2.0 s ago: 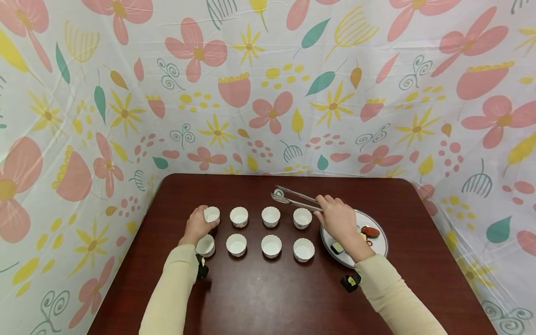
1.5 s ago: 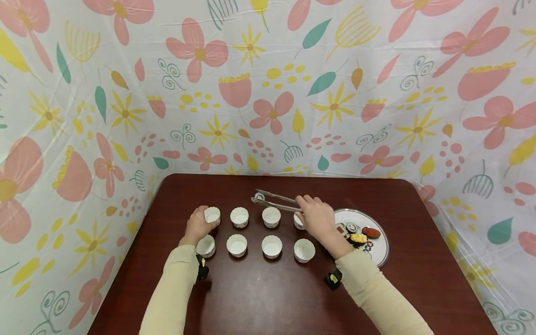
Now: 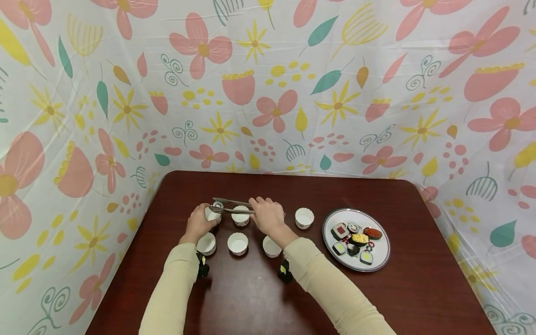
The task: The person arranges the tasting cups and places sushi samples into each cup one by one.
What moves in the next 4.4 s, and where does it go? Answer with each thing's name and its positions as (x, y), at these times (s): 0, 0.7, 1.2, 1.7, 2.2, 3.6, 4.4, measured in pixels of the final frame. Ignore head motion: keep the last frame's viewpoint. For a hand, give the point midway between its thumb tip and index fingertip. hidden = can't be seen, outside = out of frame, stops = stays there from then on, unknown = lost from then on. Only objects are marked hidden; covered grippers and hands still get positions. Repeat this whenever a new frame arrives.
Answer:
metal tongs: (235, 207) (232, 210) (234, 210) (241, 209) (272, 212) (363, 218) (378, 225)
right hand: (260, 210) (257, 214) (259, 215) (266, 213) (297, 216) (392, 228) (407, 235)

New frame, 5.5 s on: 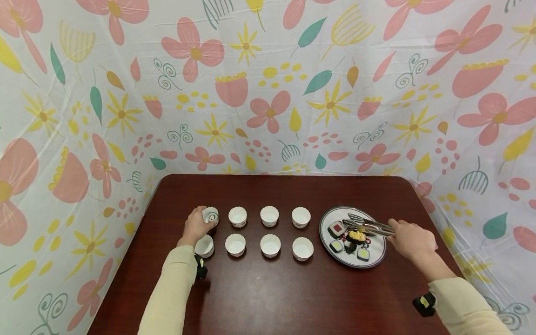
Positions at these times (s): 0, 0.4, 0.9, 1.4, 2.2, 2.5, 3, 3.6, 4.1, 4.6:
metal tongs: (372, 226) (372, 226) (374, 224) (376, 224) (375, 223) (373, 222) (371, 220) (370, 218) (362, 216) (347, 211)
white swirl sushi roll: (351, 224) (351, 224) (353, 222) (354, 221) (353, 219) (350, 218) (348, 215) (346, 212) (338, 209) (323, 205)
left hand: (219, 214) (219, 214) (219, 212) (224, 205) (250, 209) (251, 212) stops
right hand: (400, 235) (400, 234) (402, 233) (404, 233) (404, 233) (401, 233) (399, 231) (398, 229) (390, 226) (374, 221)

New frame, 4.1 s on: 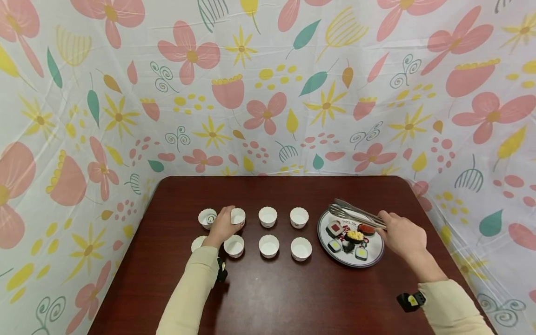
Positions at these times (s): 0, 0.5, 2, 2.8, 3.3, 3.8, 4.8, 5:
metal tongs: (359, 215) (344, 211) (289, 205) (262, 209) (257, 212) (258, 211) (279, 212) (291, 213)
white swirl sushi roll: (335, 208) (320, 205) (267, 202) (242, 208) (238, 212) (237, 216) stops
right hand: (387, 225) (371, 220) (314, 211) (287, 214) (282, 214) (283, 215) (307, 217) (318, 219)

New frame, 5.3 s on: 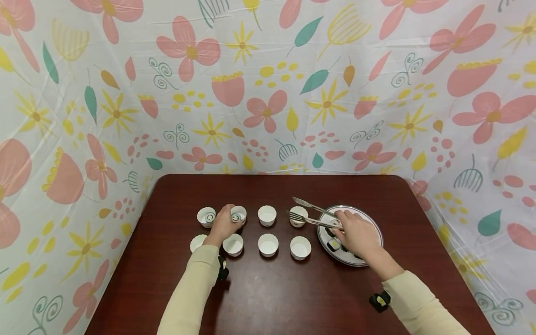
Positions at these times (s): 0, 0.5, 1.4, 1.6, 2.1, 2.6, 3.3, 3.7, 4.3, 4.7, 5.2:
metal tongs: (316, 214) (343, 220) (357, 233) (357, 233) (355, 232) (355, 231) (356, 230) (359, 229) (360, 226) stops
left hand: (247, 214) (247, 214) (247, 214) (247, 214) (247, 213) (247, 213) (248, 213) (252, 207) (268, 204) (276, 207) (279, 211)
right hand: (343, 223) (371, 231) (386, 244) (385, 244) (383, 243) (381, 240) (385, 238) (389, 238) stops

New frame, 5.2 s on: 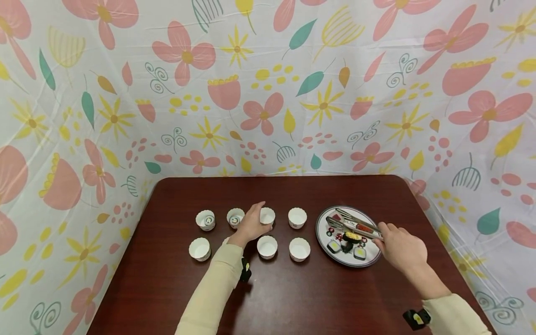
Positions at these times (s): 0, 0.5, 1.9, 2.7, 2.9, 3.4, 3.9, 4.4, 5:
metal tongs: (356, 224) (355, 225) (323, 212) (299, 212) (294, 213) (286, 216) (285, 216) (284, 215) (290, 216)
square sushi roll with red center: (336, 219) (334, 219) (302, 205) (281, 206) (277, 208) (269, 212) (268, 214) stops
right hand: (386, 235) (385, 238) (351, 224) (326, 220) (322, 220) (314, 222) (312, 222) (311, 223) (318, 224)

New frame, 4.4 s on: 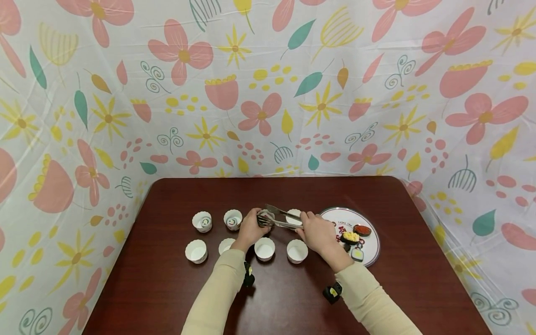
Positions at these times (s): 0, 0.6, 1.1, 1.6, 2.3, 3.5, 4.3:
metal tongs: (282, 217) (288, 217) (300, 217) (323, 218) (359, 223) (384, 237) (384, 241)
right hand: (309, 224) (316, 226) (329, 226) (353, 231) (389, 234) (414, 252) (413, 256)

